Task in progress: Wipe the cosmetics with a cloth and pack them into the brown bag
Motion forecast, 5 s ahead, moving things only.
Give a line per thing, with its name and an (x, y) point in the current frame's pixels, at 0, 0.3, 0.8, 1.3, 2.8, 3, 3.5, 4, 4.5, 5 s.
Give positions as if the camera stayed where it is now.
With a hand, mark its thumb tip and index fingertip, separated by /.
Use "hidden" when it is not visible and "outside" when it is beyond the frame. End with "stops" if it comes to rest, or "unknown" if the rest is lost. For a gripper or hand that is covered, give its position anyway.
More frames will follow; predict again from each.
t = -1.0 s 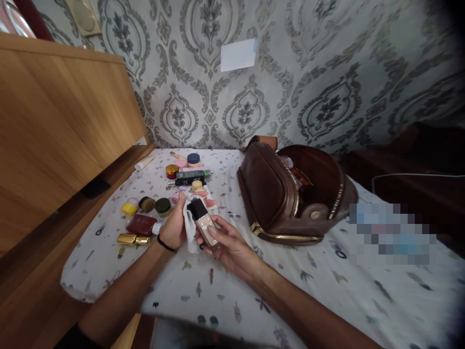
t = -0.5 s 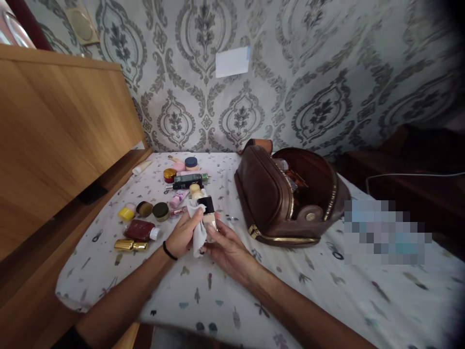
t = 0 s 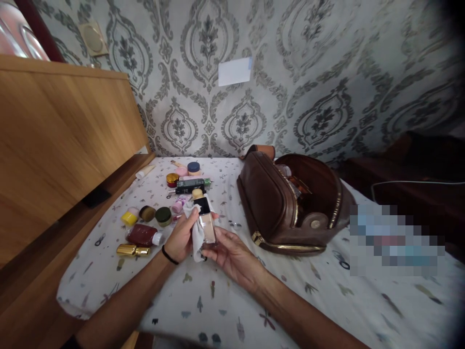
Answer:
beige foundation bottle with black cap: (206, 222) (208, 221) (207, 225) (222, 212) (224, 214) (225, 213) (210, 223) (223, 212) (213, 225) (223, 210)
white wiping cloth: (196, 235) (200, 236) (197, 237) (216, 232) (211, 226) (212, 230) (203, 221) (216, 236) (201, 217) (219, 231)
left hand: (201, 207)/(211, 213) (205, 211)/(214, 213) (204, 211)/(209, 215) (218, 226)/(223, 227) (211, 229)/(219, 222) (213, 233)/(221, 227) (202, 222)/(211, 213) (215, 237)/(226, 232) (200, 220)/(208, 210) (216, 239)/(231, 235)
right hand: (215, 230)/(207, 230) (211, 233)/(207, 229) (209, 236)/(207, 230) (219, 227)/(222, 222) (228, 220)/(224, 218) (230, 219)/(228, 218) (217, 231)/(212, 219) (230, 218)/(225, 211) (209, 239)/(212, 227) (230, 217)/(226, 220)

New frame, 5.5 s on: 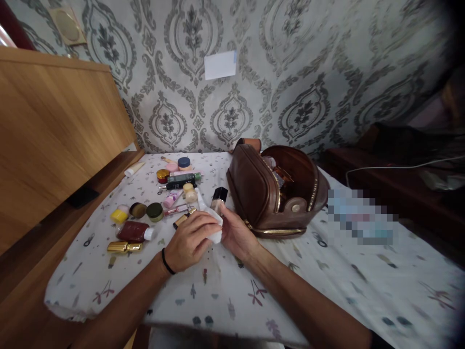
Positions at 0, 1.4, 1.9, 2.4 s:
beige foundation bottle with black cap: (217, 204) (214, 221) (217, 209) (214, 219)
white wiping cloth: (214, 224) (203, 218) (215, 232) (197, 216)
left hand: (213, 235)/(226, 229) (201, 219)/(209, 212) (217, 236)/(225, 232) (203, 217)/(205, 211)
right hand: (220, 203)/(215, 208) (212, 209)/(209, 219) (220, 205)/(218, 209) (214, 211)/(212, 212)

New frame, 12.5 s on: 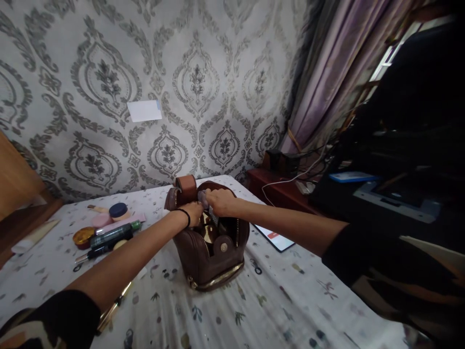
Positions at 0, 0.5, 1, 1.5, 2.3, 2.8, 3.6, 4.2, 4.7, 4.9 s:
white wiping cloth: hidden hidden hidden hidden hidden (166, 327) hidden hidden outside outside
right hand: (214, 208)/(208, 197) (212, 209)/(208, 198) (213, 218)/(212, 208) (228, 223)/(217, 215) (227, 223)/(220, 214) (214, 318)/(212, 331) outside outside outside outside

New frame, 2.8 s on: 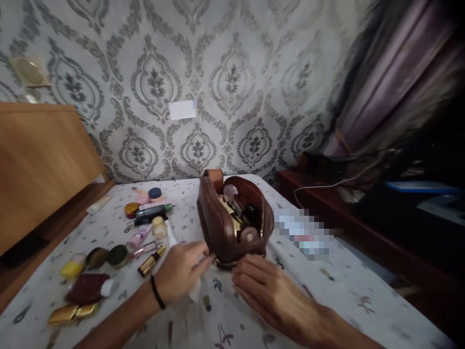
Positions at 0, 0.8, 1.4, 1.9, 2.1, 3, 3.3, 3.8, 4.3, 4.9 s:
white wiping cloth: (195, 283) hidden hidden (100, 291) (101, 290) (93, 270) (103, 266) (145, 275) (136, 271) (149, 280)
dark red bottle with white cap: (90, 288) (90, 288) (90, 288) hidden hidden (99, 291) (114, 292) (158, 272) (157, 265) (162, 273)
left hand: (210, 257)/(207, 262) (184, 274)/(184, 269) (145, 257)/(149, 262) (92, 283)/(95, 277) (96, 281)/(98, 273) (95, 257)/(97, 263) (105, 251)/(107, 254) (140, 251)/(144, 254) (139, 238)/(140, 245) (156, 254)/(155, 266)
right hand: (236, 283)/(233, 293) (154, 302)/(157, 304) (161, 302)/(153, 302) (159, 309)/(152, 319) (151, 316)/(143, 326) (127, 309)/(127, 298) (118, 317)/(125, 285) (146, 283)/(154, 274) (156, 279)/(158, 270) (159, 271)/(161, 262)

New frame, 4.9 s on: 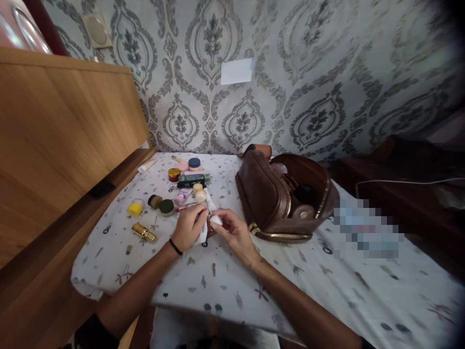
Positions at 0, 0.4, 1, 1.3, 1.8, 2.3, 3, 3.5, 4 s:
white wiping cloth: (202, 228) (197, 227) (185, 215) (205, 226) (198, 231) (212, 222) (220, 210) (217, 221) (217, 214)
dark red bottle with white cap: (209, 227) (201, 232) (199, 230) (204, 233) (206, 230) (222, 222) (229, 220) (231, 214) (231, 211)
left hand: (209, 210)/(206, 219) (202, 207)/(203, 212) (186, 199)/(188, 203) (208, 205)/(206, 216) (201, 210)/(201, 221) (213, 200)/(213, 207) (220, 200)/(226, 199) (221, 207)/(228, 208) (220, 206)/(219, 200)
right hand: (212, 223)/(211, 217) (210, 226)/(209, 217) (210, 225)/(209, 218) (210, 229)/(208, 220) (212, 222)/(212, 214) (220, 214)/(214, 204) (232, 205)/(223, 204) (232, 205)/(226, 203) (230, 207)/(227, 199)

